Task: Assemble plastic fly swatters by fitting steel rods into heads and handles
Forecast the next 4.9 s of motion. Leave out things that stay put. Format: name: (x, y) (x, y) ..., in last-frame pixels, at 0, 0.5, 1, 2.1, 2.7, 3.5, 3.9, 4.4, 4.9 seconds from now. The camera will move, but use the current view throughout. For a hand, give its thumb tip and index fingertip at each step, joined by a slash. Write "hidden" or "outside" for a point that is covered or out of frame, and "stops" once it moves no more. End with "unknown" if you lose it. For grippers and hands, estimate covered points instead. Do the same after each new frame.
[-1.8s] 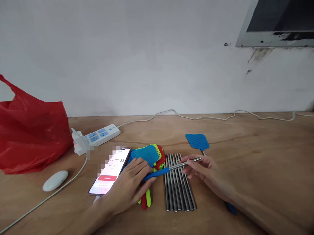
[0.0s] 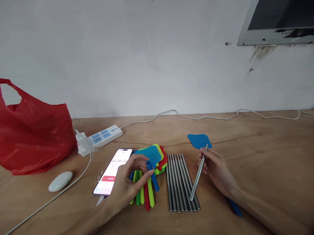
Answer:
steel telescopic rod: (199, 172) (198, 173) (197, 173) (178, 169) (181, 167) (172, 183) (173, 182) (173, 189) (177, 189)
blue plastic swatter handle: (153, 176) (155, 184) stops
left hand: (151, 170)/(148, 163) (154, 171)/(149, 169) (153, 172)/(150, 169) (158, 180)/(155, 187) (163, 182)/(159, 192) (159, 188)/(152, 196) (148, 191)/(143, 198) (154, 194)/(147, 204) (141, 197)/(138, 205)
right hand: (200, 148)/(201, 158) (199, 149)/(200, 159) (199, 149)/(199, 159) (190, 163)/(190, 164) (194, 155)/(195, 158) (180, 182)/(186, 196) (196, 176)/(207, 189) (192, 187)/(190, 192) (209, 188)/(208, 194)

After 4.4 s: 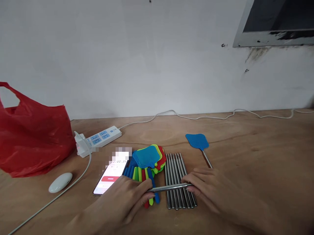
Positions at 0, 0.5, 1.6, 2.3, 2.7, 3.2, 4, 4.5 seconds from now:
steel telescopic rod: (171, 187) (174, 188) (170, 190) (177, 188) (182, 164) (195, 178) (189, 180) (189, 180)
blue mesh swatter head: (197, 142) (197, 142) (197, 142) (197, 142) (197, 142) (197, 142) (196, 141) (185, 134)
blue plastic swatter handle: (228, 204) (228, 204) (228, 204) (228, 204) (228, 204) (228, 204) (226, 193) (232, 189)
left hand: (153, 193)/(146, 202) (141, 196)/(137, 204) (134, 201)/(132, 208) (164, 196)/(157, 206) (158, 185)/(159, 188) (154, 182)/(158, 186) (154, 182)/(157, 186) (149, 177)/(154, 180)
right hand: (189, 186)/(188, 190) (206, 186)/(205, 192) unknown

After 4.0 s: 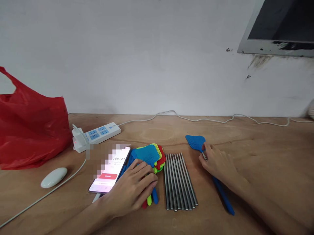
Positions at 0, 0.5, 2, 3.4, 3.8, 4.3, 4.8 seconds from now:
blue mesh swatter head: (196, 142) (186, 134) (165, 185) (166, 180) (168, 163) (152, 148) (153, 154)
steel telescopic rod: (208, 163) (208, 162) (201, 182) (206, 184) (205, 177) (203, 173) (204, 173)
blue plastic swatter handle: (224, 195) (232, 192) (230, 182) (235, 204) (234, 205) stops
left hand: (153, 181)/(156, 186) (149, 175)/(153, 179) (146, 169)/(156, 166) (152, 167)/(151, 167) (151, 171)/(158, 167) (143, 154)/(147, 144) (145, 160)/(147, 157)
right hand: (203, 154)/(204, 153) (198, 150)/(197, 154) (188, 186)/(199, 193) (201, 190)/(180, 180) (201, 178)/(179, 165) (197, 168)/(181, 161) (195, 165)/(183, 161)

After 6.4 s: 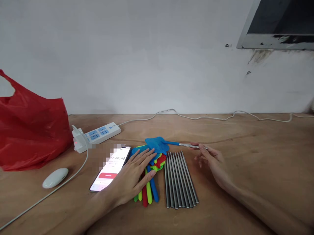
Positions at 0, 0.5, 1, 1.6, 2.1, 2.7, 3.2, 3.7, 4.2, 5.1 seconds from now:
blue plastic swatter handle: (154, 187) (154, 187) (154, 187) (154, 187) (154, 187) (154, 187) (154, 187) (149, 210) (145, 221) (154, 205)
steel telescopic rod: (192, 146) (196, 149) (198, 149) (197, 149) (198, 148) (198, 149) (194, 153) (183, 167) (191, 157) (195, 152)
blue plastic swatter handle: (168, 142) (171, 153) (172, 153) (173, 154) (174, 153) (174, 155) (170, 160) (155, 173) (166, 156) (171, 146)
left hand: (155, 173)/(159, 153) (153, 171)/(158, 158) (154, 171)/(157, 159) (153, 171)/(156, 159) (153, 170)/(156, 158) (153, 169)/(157, 158) (152, 172)/(158, 160) (155, 177)/(158, 174) (154, 194)/(149, 196) (161, 226)/(146, 205)
right hand: (199, 144)/(192, 146) (205, 143)/(198, 147) (207, 142)/(200, 146) (207, 142)/(200, 146) (208, 141)/(200, 146) (208, 142)/(201, 146) (203, 144)/(196, 149) (190, 162)/(185, 165) (195, 152)/(190, 155) (198, 147)/(192, 148)

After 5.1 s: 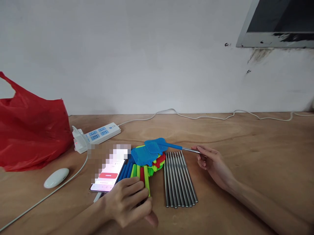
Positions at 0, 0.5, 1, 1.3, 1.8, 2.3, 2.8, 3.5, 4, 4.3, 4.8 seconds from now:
blue plastic swatter handle: (152, 206) (157, 198) (153, 194) (153, 188) stops
steel telescopic rod: (194, 151) (195, 151) (194, 151) (194, 152) (185, 165) (184, 175) (198, 165) (188, 159) stops
blue plastic swatter handle: (171, 146) (172, 145) (171, 145) (169, 148) (159, 169) (161, 176) (137, 163) (160, 177) (157, 179) stops
left hand: (161, 225)/(146, 204) (164, 191)/(159, 187) (158, 186)/(153, 186) (154, 179)/(155, 177) (156, 174)/(156, 171) (163, 184)/(155, 183) (137, 166)/(136, 166) (164, 173)/(155, 178) (160, 182)/(155, 165) (162, 186)/(154, 168) (162, 188)/(158, 163)
right hand: (197, 146)/(191, 148) (197, 146)/(192, 148) (197, 146)/(192, 148) (197, 148)/(192, 151) (188, 160)/(183, 165) (183, 179)/(183, 185) (207, 168)/(205, 173) (193, 162)/(192, 169) (192, 163)/(190, 168) (192, 163)/(190, 168) (192, 163)/(188, 166)

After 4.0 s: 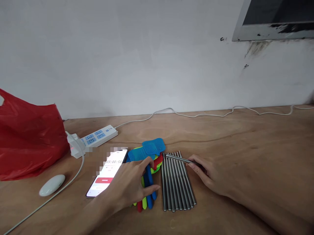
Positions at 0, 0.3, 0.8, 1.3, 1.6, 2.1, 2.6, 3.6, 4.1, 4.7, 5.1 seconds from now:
steel telescopic rod: (186, 161) (186, 160) (186, 160) (183, 167) (173, 179) (174, 184) (166, 183) (165, 190) (170, 198) (174, 194) (187, 184)
left hand: (158, 185)/(152, 167) (160, 189)/(151, 171) (159, 192)/(156, 165) (155, 177)/(155, 161) (162, 183)/(160, 182) (162, 192)/(151, 198) (141, 197)/(132, 205) (123, 200)/(117, 209) (145, 209)/(138, 218) (157, 201)/(147, 210) (165, 213)/(155, 210)
right hand: (190, 164)/(189, 169) (190, 164)/(189, 169) (189, 164)/(186, 168) (189, 170)/(183, 170) (187, 182)/(175, 176) (190, 182)/(196, 194) (202, 176)/(200, 185) unknown

